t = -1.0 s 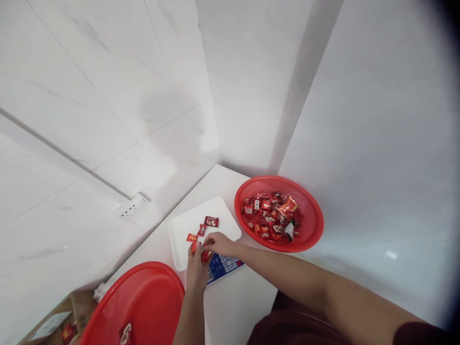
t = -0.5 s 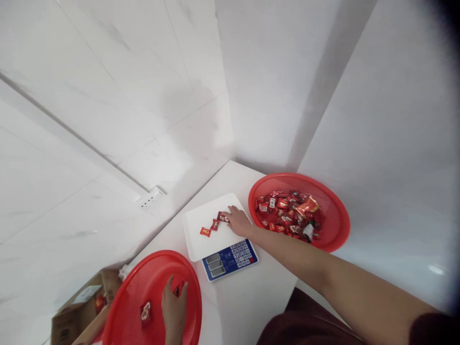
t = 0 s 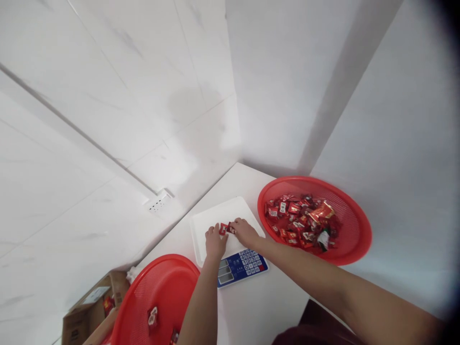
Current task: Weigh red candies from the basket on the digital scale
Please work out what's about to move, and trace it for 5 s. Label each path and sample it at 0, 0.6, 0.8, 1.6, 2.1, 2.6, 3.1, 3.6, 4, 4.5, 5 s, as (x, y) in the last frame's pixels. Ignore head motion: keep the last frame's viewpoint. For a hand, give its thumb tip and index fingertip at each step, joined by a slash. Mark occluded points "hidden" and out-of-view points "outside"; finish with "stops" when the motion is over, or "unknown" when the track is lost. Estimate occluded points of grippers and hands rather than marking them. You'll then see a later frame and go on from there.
orange-red wrapped candy: (216, 230) (229, 239) (226, 252) hidden hidden hidden hidden hidden hidden hidden hidden
small red wrapped candy: (223, 229) (226, 231) (224, 245) hidden hidden hidden hidden hidden hidden hidden hidden
dark red wrapped candy: (231, 228) (232, 230) (227, 240) hidden hidden hidden hidden hidden hidden hidden hidden
left hand: (225, 235)/(220, 224) (229, 226)/(229, 226) (221, 234)/(224, 236) unknown
right hand: (235, 231)/(230, 228) (231, 236)/(224, 226) (226, 245)/(219, 235) (282, 236)/(275, 227) (288, 240)/(279, 223) (295, 231)/(286, 230) (275, 233)/(274, 222) unknown

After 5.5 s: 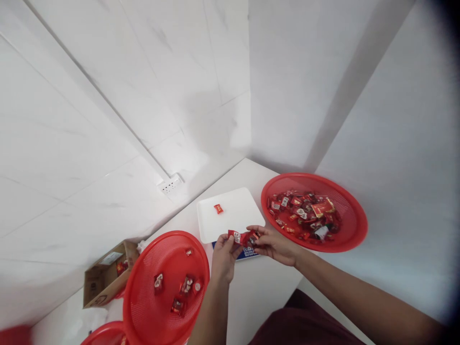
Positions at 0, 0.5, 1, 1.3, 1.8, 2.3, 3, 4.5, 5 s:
red candy with white label: (235, 237) (230, 225) stops
dark red candy with white picture: (252, 240) (253, 233) (254, 241) (257, 235) (242, 216) stops
dark red wrapped candy: hidden hidden (244, 247) (230, 252) (239, 253) (244, 256) (244, 256) (214, 225) (214, 225)
left hand: (233, 235)/(231, 238) (224, 226)/(223, 224) (242, 243)/(241, 248) (225, 247)/(224, 250) (233, 253)/(232, 251) (235, 249)/(236, 257) (239, 261)/(236, 254) (247, 290)/(246, 287) (251, 276)/(249, 274)
right hand: (254, 242)/(249, 229) (254, 238)/(250, 226) (249, 238)/(248, 238) (255, 224)/(255, 230) (242, 249)/(243, 254) (246, 258)/(251, 264) (252, 260)/(243, 258) unknown

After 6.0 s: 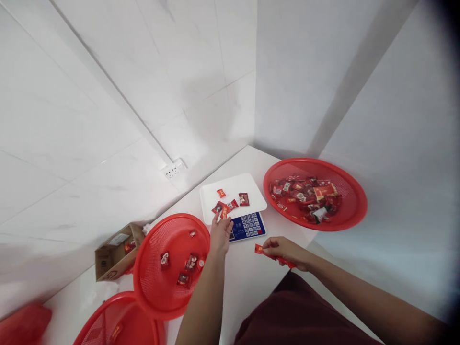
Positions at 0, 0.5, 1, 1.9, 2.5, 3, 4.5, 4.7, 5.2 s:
small orange-red wrapped candy: (224, 212) (224, 199) stops
bunch of orange-red candies: (282, 261) (273, 271) (273, 265) (251, 258) (252, 265) (238, 263) (242, 253) (245, 252) (248, 250)
left hand: (229, 218)/(224, 215) (260, 260)/(261, 258) (250, 268)/(248, 268) (259, 261)/(250, 252) (252, 258)/(253, 253) (237, 254)/(238, 249) (242, 238)/(240, 239) (244, 236)/(242, 238) (249, 232)/(247, 235)
right hand: (262, 251)/(265, 252) (258, 262)/(257, 258) (257, 244)/(256, 249) (254, 241)/(249, 237) (251, 243)/(248, 242) (247, 239)/(246, 248) (253, 234)/(252, 235) (256, 235)/(256, 235) (258, 234)/(262, 235)

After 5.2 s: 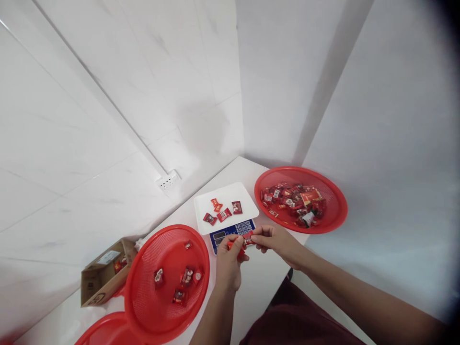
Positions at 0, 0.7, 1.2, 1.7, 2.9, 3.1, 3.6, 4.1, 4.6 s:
bunch of orange-red candies: (241, 254) (241, 252) (244, 260) (247, 262) (252, 267) (251, 266) (244, 262) (244, 263) (237, 265)
red candy with white print: (247, 240) (248, 234) (248, 242) (252, 243) (255, 248) (255, 248) (251, 245) (248, 247) (242, 247)
left hand: (241, 236)/(240, 240) (239, 233)/(240, 239) (245, 241)/(244, 245) (249, 243)/(249, 243) (253, 249)/(254, 253) (253, 248)/(253, 253) (244, 244)/(245, 249) (242, 246)/(245, 251) (235, 246)/(238, 249)
right hand: (249, 237)/(253, 239) (253, 232)/(256, 234) (253, 240)/(256, 243) (255, 241)/(261, 246) (257, 251)/(255, 250) (258, 248)/(258, 248) (258, 241)/(261, 247) (251, 245)/(254, 247) (245, 243)/(246, 247)

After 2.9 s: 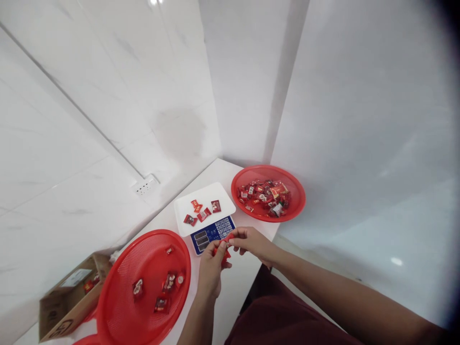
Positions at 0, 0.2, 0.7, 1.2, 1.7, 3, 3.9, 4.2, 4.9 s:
bunch of orange-red candies: (225, 257) (225, 256) (218, 253) (217, 255) (212, 257) (216, 252) (228, 250) (228, 249) (226, 244)
red candy with white print: (228, 240) (228, 239) (223, 237) (221, 239) (216, 240) (222, 241) hidden hidden hidden
left hand: (225, 240)/(228, 245) (225, 239)/(227, 244) (217, 237)/(219, 242) (215, 238)/(218, 243) (209, 239)/(213, 243) (217, 247)/(220, 241) unknown
right hand: (229, 242)/(228, 241) (229, 239)/(230, 240) (229, 232)/(232, 238) (223, 237)/(226, 239) (218, 236)/(220, 240) (212, 238)/(206, 239) (222, 238)/(219, 240) (222, 235)/(218, 238) (222, 230)/(215, 230)

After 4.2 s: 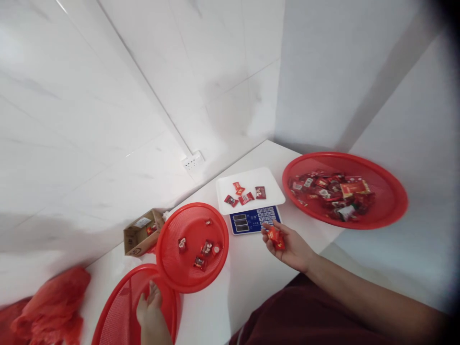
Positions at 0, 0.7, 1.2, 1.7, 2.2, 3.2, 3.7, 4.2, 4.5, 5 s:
bunch of orange-red candies: (275, 238) (278, 233) (269, 234) (278, 217) (277, 213) (275, 212) (273, 212) (281, 207) (283, 210) (279, 221)
red wrapped candy: hidden hidden (291, 237) (308, 196) hidden hidden hidden hidden hidden hidden
dark red wrapped candy: hidden hidden hidden hidden hidden hidden (302, 172) (312, 167) (316, 170) (322, 186)
left hand: (147, 284)/(145, 279) (274, 232)/(274, 224) (270, 231)/(271, 228) (276, 207)/(281, 210) (273, 203)/(278, 206) (272, 202)/(276, 205) (270, 202)/(274, 205) (279, 197)/(283, 201) (280, 199)/(284, 204) (275, 208)/(279, 213)
right hand: (270, 222)/(265, 224) (275, 218)/(266, 216) (280, 222)/(279, 222) (302, 195)/(295, 193) (309, 185)/(304, 176) (303, 176)/(299, 171) (299, 175)/(299, 173) (306, 170)/(306, 168) (307, 173)/(307, 174) (314, 189)/(314, 189)

